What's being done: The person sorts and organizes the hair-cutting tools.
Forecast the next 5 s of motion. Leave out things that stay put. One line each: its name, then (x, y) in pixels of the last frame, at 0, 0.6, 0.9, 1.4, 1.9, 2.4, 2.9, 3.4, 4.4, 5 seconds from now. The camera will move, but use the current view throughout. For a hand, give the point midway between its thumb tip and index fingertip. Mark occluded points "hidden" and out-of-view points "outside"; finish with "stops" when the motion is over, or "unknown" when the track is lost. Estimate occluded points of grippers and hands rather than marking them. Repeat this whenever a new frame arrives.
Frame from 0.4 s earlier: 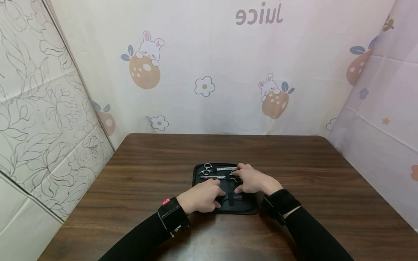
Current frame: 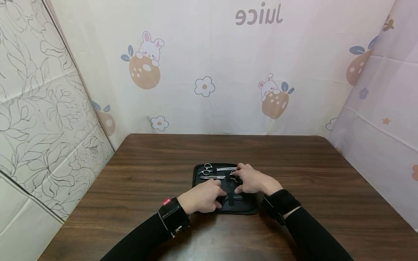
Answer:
left hand: (230, 204) (229, 203) (225, 203) (222, 203) (224, 203) (226, 203) (227, 203) (228, 202) (209, 182) (205, 169)
right hand: (240, 184) (240, 184) (240, 184) (240, 184) (240, 184) (240, 184) (240, 184) (240, 184) (242, 174) (245, 170)

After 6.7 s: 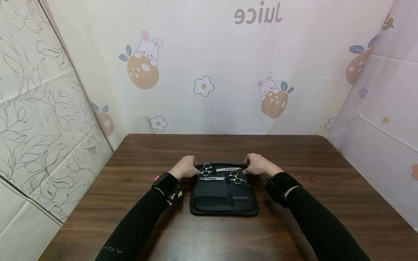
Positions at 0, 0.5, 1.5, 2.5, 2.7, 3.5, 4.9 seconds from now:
black zippered tool case: (224, 190) (224, 189) (221, 181) (221, 174) (221, 173) stops
left hand: (203, 170) (204, 166) (203, 157) (202, 152) (203, 152) (202, 152) (214, 164)
right hand: (251, 169) (249, 168) (249, 159) (250, 154) (250, 154) (252, 153) (246, 165)

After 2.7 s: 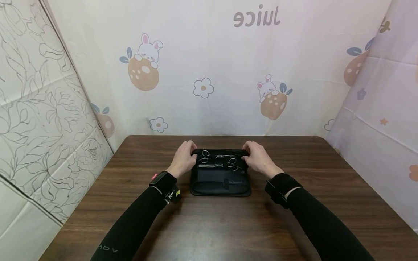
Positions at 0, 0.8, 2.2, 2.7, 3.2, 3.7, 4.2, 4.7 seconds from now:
left hand: (202, 153) (202, 152) (214, 165) (215, 169) (216, 171) stops
right hand: (250, 155) (251, 154) (246, 165) (242, 169) (240, 170) stops

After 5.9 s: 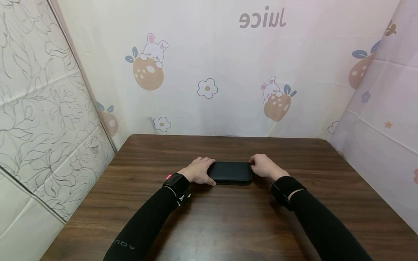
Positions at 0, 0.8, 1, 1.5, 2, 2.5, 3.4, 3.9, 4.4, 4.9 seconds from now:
right hand: (257, 165) (257, 167) (257, 167) (258, 168) (258, 169) (263, 170) (264, 174) (262, 172) stops

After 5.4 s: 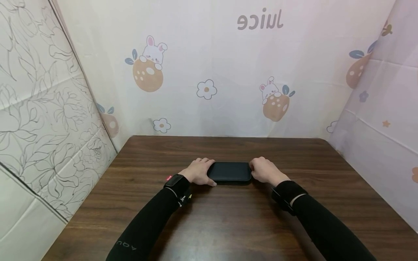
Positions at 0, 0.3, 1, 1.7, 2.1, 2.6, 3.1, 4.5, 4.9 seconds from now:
right hand: (260, 172) (261, 173) (262, 175) (262, 179) (261, 179) (262, 180) (263, 181) stops

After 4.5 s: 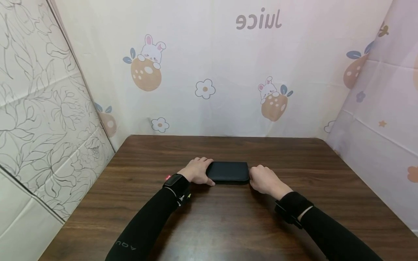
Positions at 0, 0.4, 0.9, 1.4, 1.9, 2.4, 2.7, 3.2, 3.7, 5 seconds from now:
right hand: (260, 183) (260, 183) (260, 183) (260, 183) (259, 185) (259, 185) (259, 185) (254, 189) (252, 189) (249, 189)

